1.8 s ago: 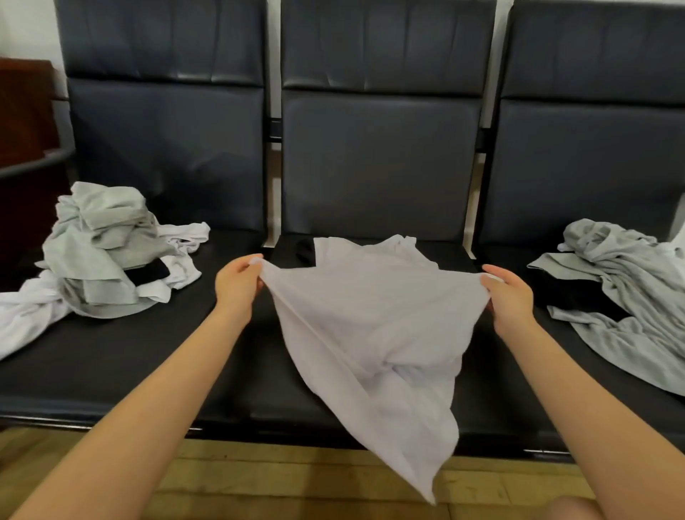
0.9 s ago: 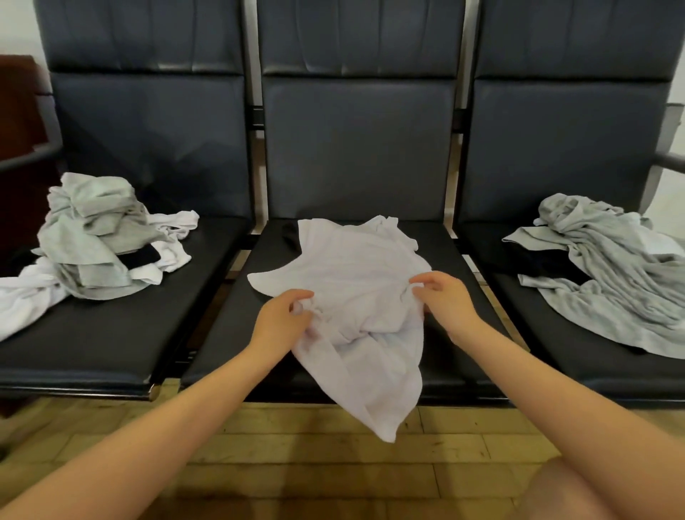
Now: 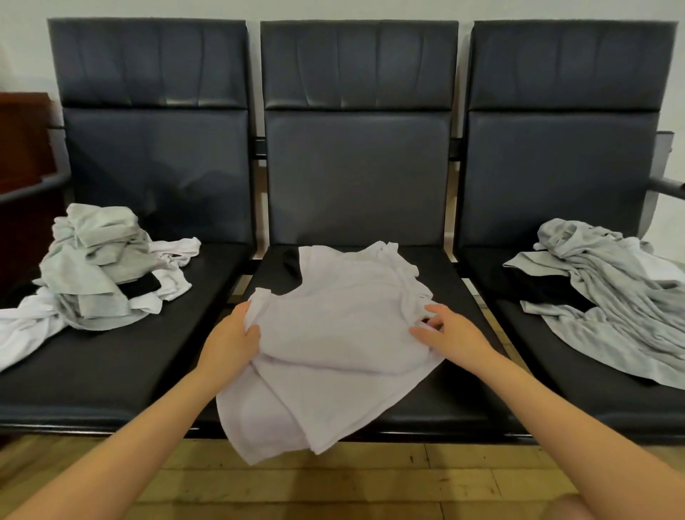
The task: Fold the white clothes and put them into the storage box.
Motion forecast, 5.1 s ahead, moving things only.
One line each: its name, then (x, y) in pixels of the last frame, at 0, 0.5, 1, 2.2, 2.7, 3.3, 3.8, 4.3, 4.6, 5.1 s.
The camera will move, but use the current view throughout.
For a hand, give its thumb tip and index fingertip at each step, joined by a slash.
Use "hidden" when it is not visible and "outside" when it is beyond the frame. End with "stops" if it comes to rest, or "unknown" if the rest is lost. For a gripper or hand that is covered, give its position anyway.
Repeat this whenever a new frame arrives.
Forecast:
white tank top: (337, 338) (336, 339) (337, 345) (359, 362) (364, 363) (351, 331) (352, 314) (359, 320) (360, 383) (360, 362)
left hand: (255, 324)/(254, 297) (253, 317)/(264, 299) (260, 351)/(271, 327) (273, 323)/(264, 298) (263, 307)/(270, 287) (306, 233)/(302, 229) (313, 231)/(319, 231) (305, 187)/(315, 183) (303, 360)/(310, 362) (323, 294)/(323, 274)
right hand: (410, 327)/(421, 307) (429, 289)/(422, 281) (416, 317)/(405, 302) (437, 318)/(437, 319) (450, 303)/(446, 286) (377, 234)/(386, 232) (381, 231)/(376, 234) (408, 197)/(400, 198) (414, 365)/(411, 368) (396, 290)/(392, 280)

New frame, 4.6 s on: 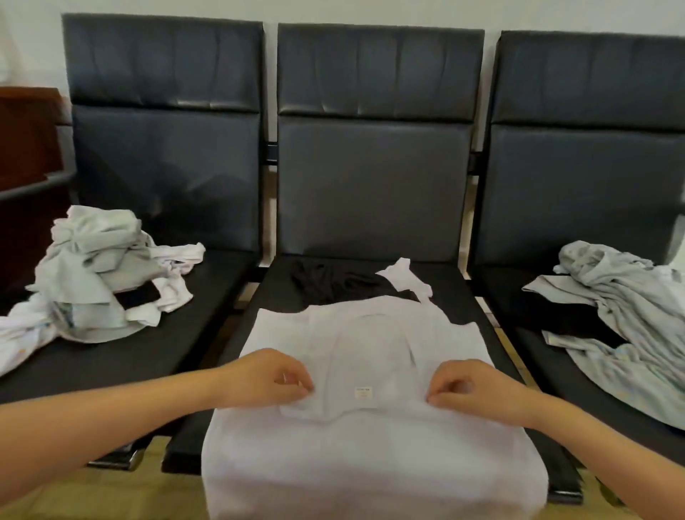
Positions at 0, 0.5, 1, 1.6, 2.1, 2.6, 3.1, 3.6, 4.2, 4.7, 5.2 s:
white tank top: (369, 418) (368, 390) (366, 367) (366, 393) (358, 393) (358, 358) (358, 367) (360, 369) (361, 363) (367, 403) (365, 350)
left hand: (308, 390)/(316, 393) (331, 313)/(332, 291) (318, 246)/(324, 246) (330, 326)/(334, 309) (315, 438)/(328, 422) (301, 361)/(309, 356) (322, 457)/(327, 414) (279, 395)/(304, 399) (259, 387)/(276, 381) (268, 448)/(290, 452) (242, 283)/(257, 282)
right hand: (429, 403)/(427, 407) (409, 312)/(405, 301) (422, 256)/(417, 258) (407, 310)/(400, 304) (395, 443)/(398, 435) (398, 360)/(398, 359) (376, 471)/(375, 435) (405, 389)/(400, 397) (452, 380)/(444, 393) (457, 430)/(450, 442) (505, 293)/(495, 298)

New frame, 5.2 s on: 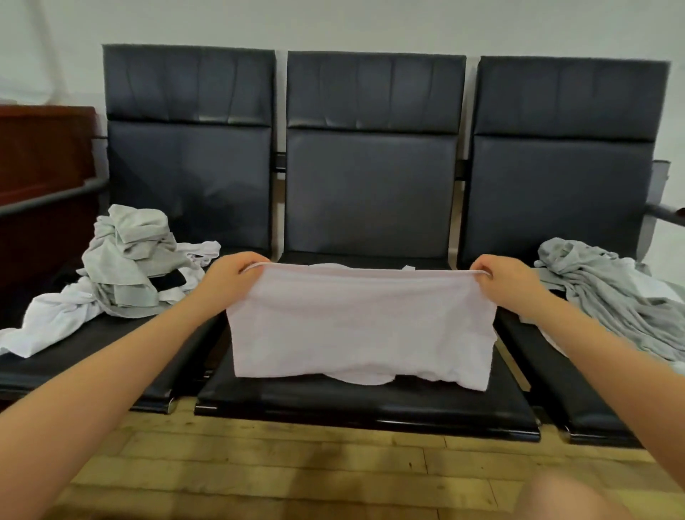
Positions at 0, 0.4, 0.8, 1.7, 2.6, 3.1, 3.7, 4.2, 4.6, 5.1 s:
left hand: (261, 262)/(272, 263) (273, 251)/(281, 245) (273, 285)/(276, 273) (274, 333)/(275, 316) (327, 304)/(334, 294) (327, 288)/(332, 278) (357, 267)/(364, 263) (352, 297)/(338, 277) (328, 295)/(335, 281) (325, 307)/(327, 289)
right hand: (478, 272)/(470, 276) (454, 250)/(449, 252) (456, 291)/(456, 285) (478, 343)/(468, 327) (403, 266)/(398, 248) (400, 292)/(393, 286) (393, 305)/(397, 292) (389, 299)/(395, 288) (381, 301)/(391, 287) (375, 294)/(391, 283)

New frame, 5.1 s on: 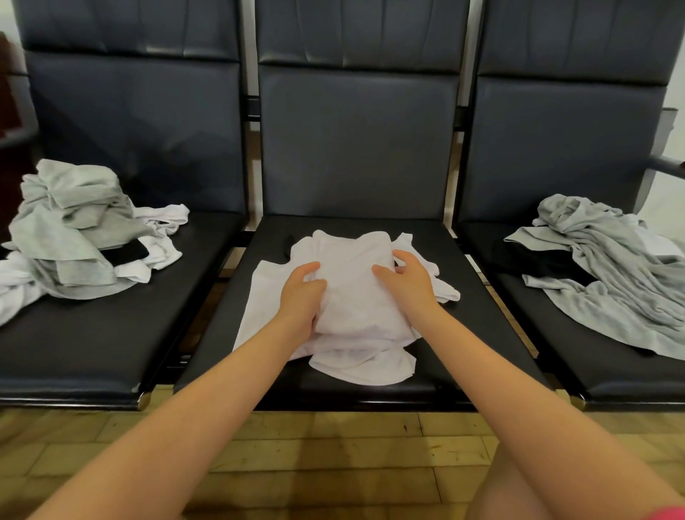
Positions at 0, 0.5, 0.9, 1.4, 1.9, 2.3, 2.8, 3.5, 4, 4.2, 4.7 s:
white tank top: (348, 295) (362, 292) (344, 299) (307, 298) (297, 309) (360, 336) (382, 341) (381, 323) (357, 269) (257, 261) outside
left hand: (318, 279)/(318, 257) (348, 278)/(347, 250) (291, 257)/(293, 244) (271, 280)/(267, 258) (269, 292)/(267, 265) (300, 266)/(291, 238) (358, 300)/(374, 276) (345, 291)/(342, 261) (295, 212)/(296, 186) (175, 209)/(174, 184) outside
right hand: (375, 262)/(391, 249) (404, 248)/(404, 225) (379, 235)/(384, 202) (347, 271)/(345, 260) (312, 303)/(321, 287) (373, 307)/(354, 299) (398, 308)/(382, 295) (426, 315)/(422, 289) (420, 239)/(417, 219) (329, 222)/(326, 200) outside

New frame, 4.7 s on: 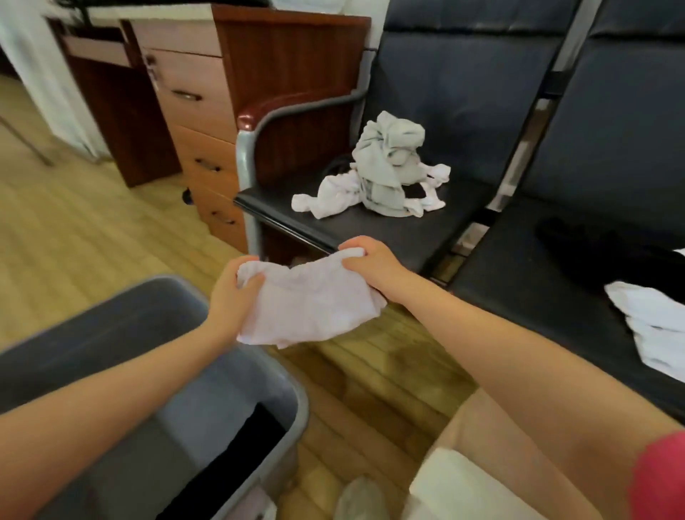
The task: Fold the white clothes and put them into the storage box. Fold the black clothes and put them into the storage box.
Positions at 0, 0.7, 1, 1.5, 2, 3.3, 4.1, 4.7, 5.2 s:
white tank top: (308, 300) (207, 474) (231, 466) (231, 466) hidden hidden hidden hidden hidden
black shirt: (610, 255) (610, 255) (610, 255) (610, 255) (629, 270) (601, 282) (590, 265) (610, 303) (585, 303)
left hand: (261, 274)/(260, 258) (165, 469)/(174, 472) (192, 463)/(181, 472) (405, 257)/(415, 257) (594, 243)/(588, 233) (583, 216)/(596, 203) (526, 194)/(534, 182) (570, 296)/(574, 301) (569, 272)/(580, 261)
right hand: (347, 260)/(338, 249) (241, 411)/(226, 405) (236, 394)/(225, 376) (476, 247)/(469, 240) outside outside outside outside (624, 260)/(624, 252)

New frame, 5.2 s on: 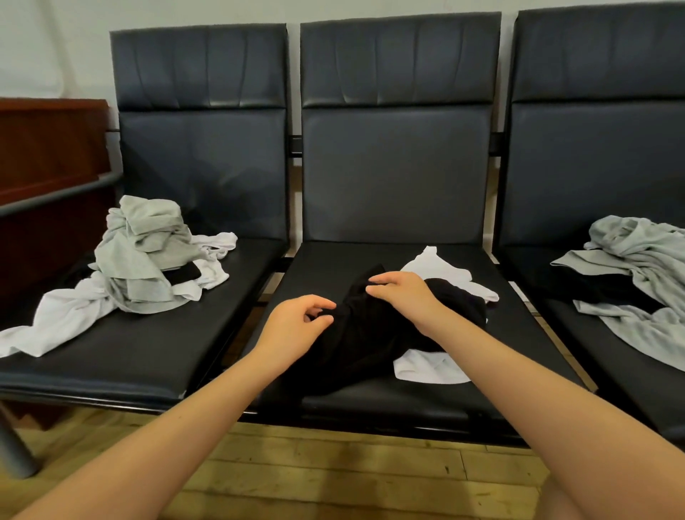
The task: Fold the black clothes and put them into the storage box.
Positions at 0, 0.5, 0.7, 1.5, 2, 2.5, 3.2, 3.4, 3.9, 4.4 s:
black shirt: (369, 327) (380, 348) (384, 346) (364, 345) (371, 341) (367, 344) (372, 351) (376, 354) (373, 351) (374, 317)
left hand: (329, 315)/(336, 301) (296, 343)/(310, 328) (291, 364)/(301, 337) (269, 315)/(280, 307) (347, 324)/(346, 303) (304, 297)/(319, 278) (333, 387)/(344, 365) (321, 350)/(331, 342) (293, 326)/(303, 311) (287, 216)/(293, 201)
right hand: (366, 287)/(369, 277) (458, 323)/(453, 331) (475, 367)/(471, 373) (393, 369)/(389, 367) (392, 369)/(389, 367) (434, 286)/(428, 281) (407, 385)/(401, 354) (437, 358)/(428, 340) (430, 347)/(432, 341) (461, 251)/(447, 231)

